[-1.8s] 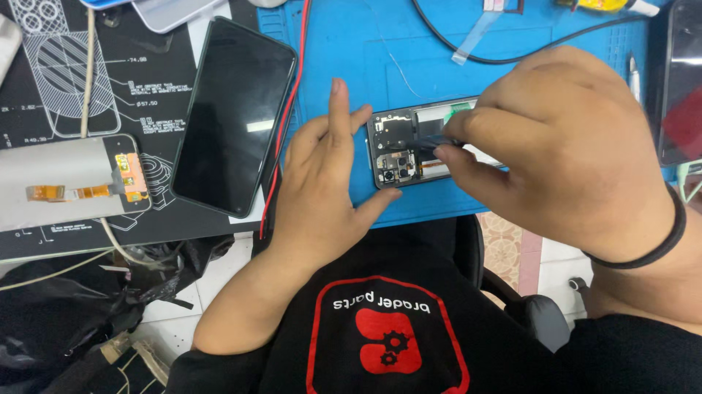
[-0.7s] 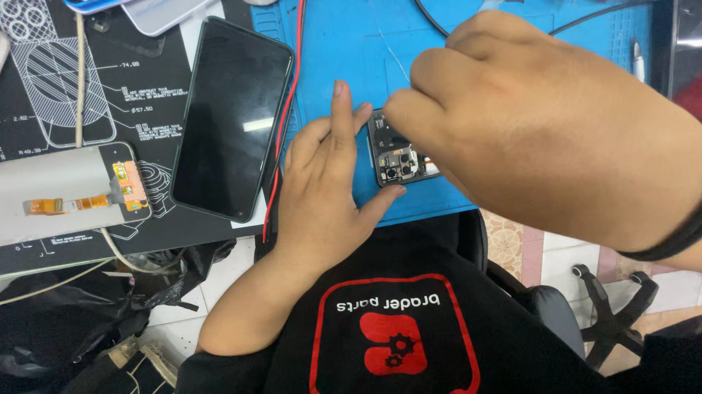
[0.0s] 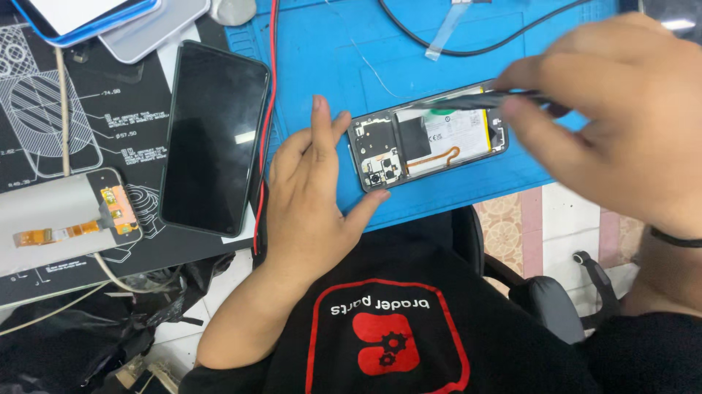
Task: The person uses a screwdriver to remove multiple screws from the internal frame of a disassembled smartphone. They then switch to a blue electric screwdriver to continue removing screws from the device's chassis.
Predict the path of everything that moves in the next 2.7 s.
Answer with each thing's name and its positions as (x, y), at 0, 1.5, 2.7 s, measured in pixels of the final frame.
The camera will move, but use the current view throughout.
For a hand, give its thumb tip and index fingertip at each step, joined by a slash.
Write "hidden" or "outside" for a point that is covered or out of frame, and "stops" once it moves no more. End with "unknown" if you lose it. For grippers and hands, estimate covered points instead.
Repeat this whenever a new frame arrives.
small grey precision screwdriver: (483, 101) (532, 95) (532, 95)
left hand: (382, 196)/(315, 99) (411, 184)/(370, 127) (324, 161)/(279, 101)
right hand: (517, 113)/(521, 89) (306, 151)/(300, 119) (506, 197)/(500, 190)

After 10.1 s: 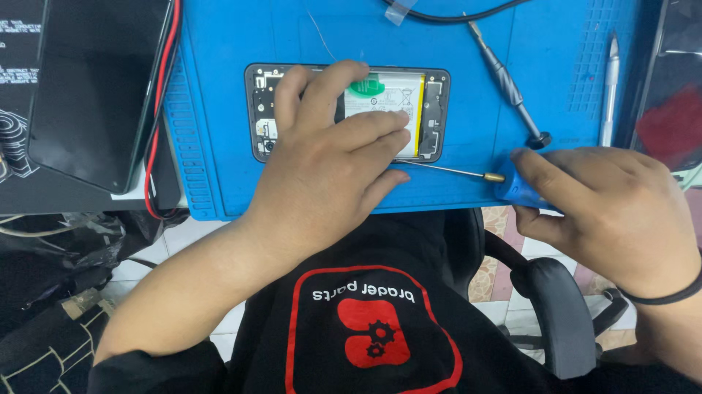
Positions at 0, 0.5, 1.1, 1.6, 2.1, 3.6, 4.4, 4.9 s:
blue electric screwdriver: (524, 183) (516, 185) (516, 182) (512, 181) (539, 183) (561, 214) (501, 111) (498, 113)
left hand: (402, 182)/(402, 138) (404, 181)/(402, 138) (408, 186)/(402, 137) (408, 188)/(401, 136) (417, 183)/(400, 145) (288, 190)/(268, 176) (385, 199)/(357, 102) (400, 203)/(361, 80)
right hand: (522, 221)/(524, 159) (506, 228)/(509, 162) (510, 220)/(514, 158) (505, 222)/(508, 158) (531, 217)/(538, 158) (537, 239)/(542, 177) (500, 148)/(484, 60) (495, 150)/(481, 66)

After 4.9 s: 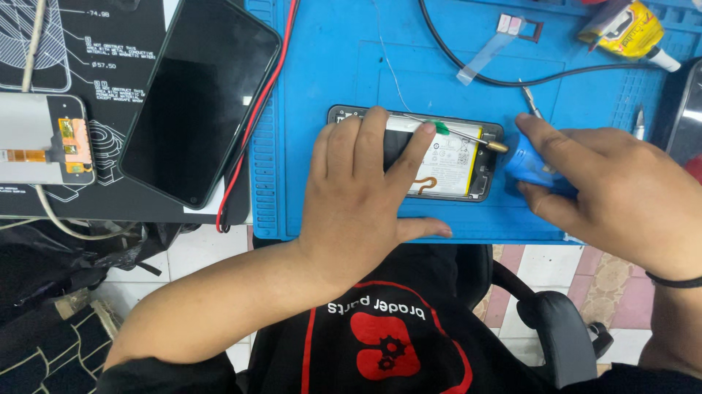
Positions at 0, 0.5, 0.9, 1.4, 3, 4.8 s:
blue electric screwdriver: (535, 162) (524, 154) (530, 155) (526, 154) (565, 169) hidden
left hand: (444, 236)/(427, 127) (446, 235)/(423, 127) (450, 230)/(425, 125) (449, 226)/(424, 127) (360, 39)/(359, 25) (377, 221)/(347, 174)
right hand: (530, 194)/(524, 120) (525, 188)/(514, 112) (524, 186)/(518, 113) (527, 188)/(517, 112) (542, 196)/(550, 119) unknown

